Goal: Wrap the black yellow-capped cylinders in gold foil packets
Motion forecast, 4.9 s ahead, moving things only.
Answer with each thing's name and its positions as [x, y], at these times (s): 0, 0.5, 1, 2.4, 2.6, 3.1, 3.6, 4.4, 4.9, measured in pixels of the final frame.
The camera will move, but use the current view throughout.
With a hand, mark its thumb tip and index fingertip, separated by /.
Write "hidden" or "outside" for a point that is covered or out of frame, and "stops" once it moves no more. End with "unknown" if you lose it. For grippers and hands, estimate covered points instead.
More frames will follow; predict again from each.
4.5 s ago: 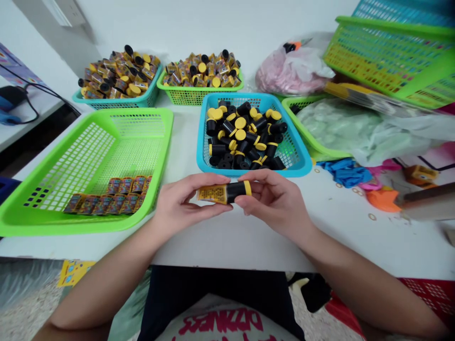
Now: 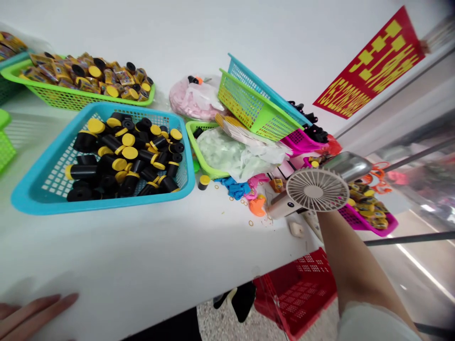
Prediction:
stack of gold foil packets: hidden hidden [340, 253] [78, 246] [76, 248] [83, 244] [109, 224] hidden hidden

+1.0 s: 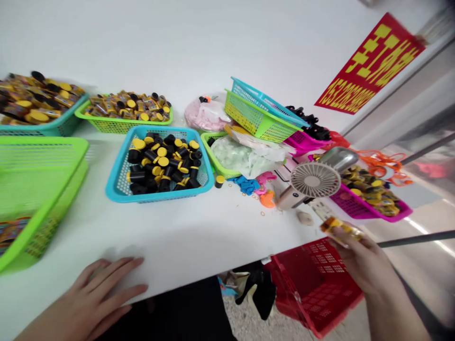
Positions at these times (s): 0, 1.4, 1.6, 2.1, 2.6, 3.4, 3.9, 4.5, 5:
stack of gold foil packets: [341, 230] [149, 220] [149, 221] [151, 219] [161, 210] hidden hidden [112, 239] [106, 224]
left hand: [118, 293]/[144, 287] [144, 219]/[144, 219] [141, 221]/[143, 219] [142, 219]/[144, 221] [146, 211]/[139, 213] [250, 205]/[254, 206] [173, 212]/[178, 202] [108, 240]/[95, 217] [100, 228]/[108, 211]
right hand: [334, 226]/[336, 223] [147, 221]/[151, 210] [147, 221]/[151, 210] [149, 221]/[154, 207] [156, 208]/[162, 204] unknown

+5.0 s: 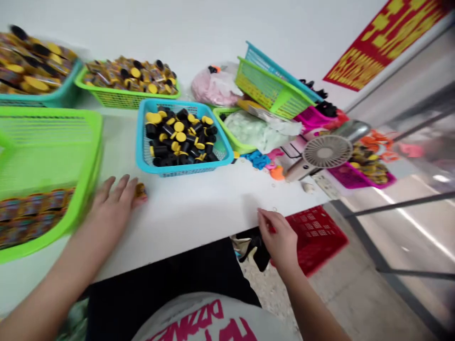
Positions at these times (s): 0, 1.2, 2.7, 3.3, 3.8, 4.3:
stack of gold foil packets: [140, 194] [178, 213] [173, 209] stops
black yellow-capped cylinder: hidden hidden [180, 171] [179, 176] [179, 179] [173, 188]
gold foil packet: hidden hidden [174, 186] [172, 189] [172, 191] [163, 192]
left hand: [136, 198]/[138, 183] [173, 217]/[180, 206] [182, 194]/[174, 172] [180, 193]/[172, 168] [173, 194]/[171, 166] [184, 198]/[171, 169]
right hand: [258, 217]/[254, 212] [216, 145]/[211, 140] [195, 176]/[193, 164] [194, 170]/[189, 165] [193, 174]/[188, 167] [186, 200]/[182, 178]

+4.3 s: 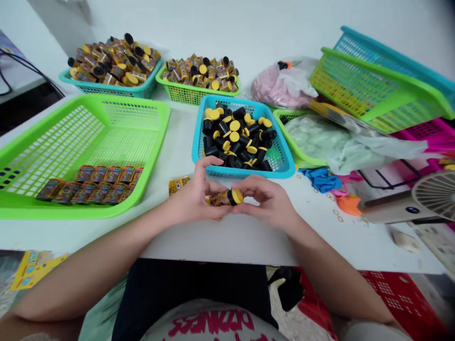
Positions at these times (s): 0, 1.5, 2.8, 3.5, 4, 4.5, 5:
black yellow-capped cylinder: [232, 197] [225, 186] [55, 170] [70, 171] stops
gold foil packet: [220, 199] [221, 194] [55, 177] [70, 171] stops
black yellow-capped cylinder: hidden hidden [229, 141] [268, 158] [283, 158] [252, 179] [239, 194]
gold foil packet: hidden hidden hidden [214, 206] [228, 202] [231, 187] [224, 197]
left hand: [234, 208]/[225, 171] [237, 195]/[211, 163] [72, 169]/[73, 167] [213, 227]/[230, 219] [234, 203]/[235, 204] [233, 191]/[231, 200] [235, 207]/[237, 173]
right hand: [236, 210]/[236, 185] [222, 204]/[222, 186] [220, 144]/[218, 136] [262, 162]/[262, 153] [270, 165]/[280, 143] [262, 172]/[251, 167] [242, 205]/[236, 185]

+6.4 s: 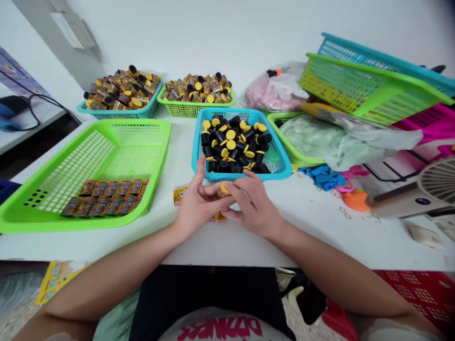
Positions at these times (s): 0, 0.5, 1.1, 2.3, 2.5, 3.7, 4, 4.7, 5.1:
black yellow-capped cylinder: [225, 190] [225, 195] [144, 162] hidden hidden hidden hidden hidden hidden
gold foil packet: [223, 196] [221, 202] [142, 166] hidden hidden hidden hidden hidden hidden
black yellow-capped cylinder: hidden hidden hidden [272, 151] [270, 153] [239, 188] [234, 194] [222, 184] [221, 191]
gold foil packet: hidden hidden hidden [218, 209] [226, 214] [229, 196] [221, 199] [219, 191] [218, 198]
left hand: [236, 197]/[196, 157] [233, 211]/[229, 178] [157, 169]/[151, 160] [212, 225]/[233, 223] [220, 214]/[234, 213] [231, 192]/[231, 191] [235, 207]/[224, 188] [232, 194]/[210, 174] [226, 199]/[217, 183]
right hand: [224, 203]/[219, 188] [221, 217]/[221, 190] [247, 166]/[253, 165] [267, 157]/[267, 139] [265, 164]/[269, 139] [239, 197]/[235, 182] [236, 204]/[228, 188] [223, 200]/[217, 180] [223, 200]/[224, 174]

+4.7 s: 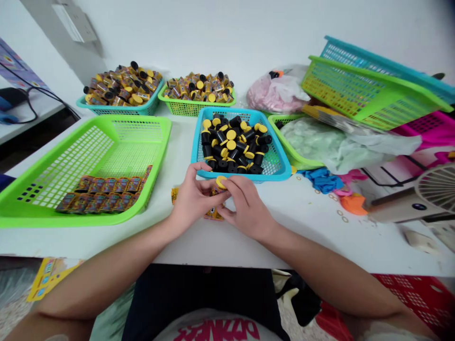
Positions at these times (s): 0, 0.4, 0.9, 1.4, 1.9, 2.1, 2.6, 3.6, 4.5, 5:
black yellow-capped cylinder: [221, 184] [221, 191] [124, 151] [137, 165] [140, 171] stops
gold foil packet: [218, 191] [217, 197] [123, 155] [137, 167] [140, 171] stops
black yellow-capped cylinder: hidden hidden hidden [265, 148] [267, 154] [267, 156] [256, 165] [234, 192] [222, 196] [217, 196]
gold foil packet: hidden hidden hidden hidden [216, 208] [215, 207] [233, 194] [218, 200] [220, 202] [217, 201]
left hand: [231, 194]/[210, 174] [225, 200]/[216, 183] [134, 151]/[130, 147] [147, 166]/[143, 159] [215, 226]/[227, 219] [212, 226]/[232, 222] [235, 196]/[236, 180] [232, 208]/[223, 172] [238, 210]/[224, 185] [231, 204]/[218, 177]
right hand: [222, 200]/[217, 180] [222, 200]/[223, 174] [240, 176]/[242, 174] [258, 150]/[273, 151] [258, 162]/[271, 160] [259, 162]/[269, 160] [259, 174]/[261, 157] [237, 202]/[231, 184] [221, 214]/[224, 190] [218, 208]/[213, 195]

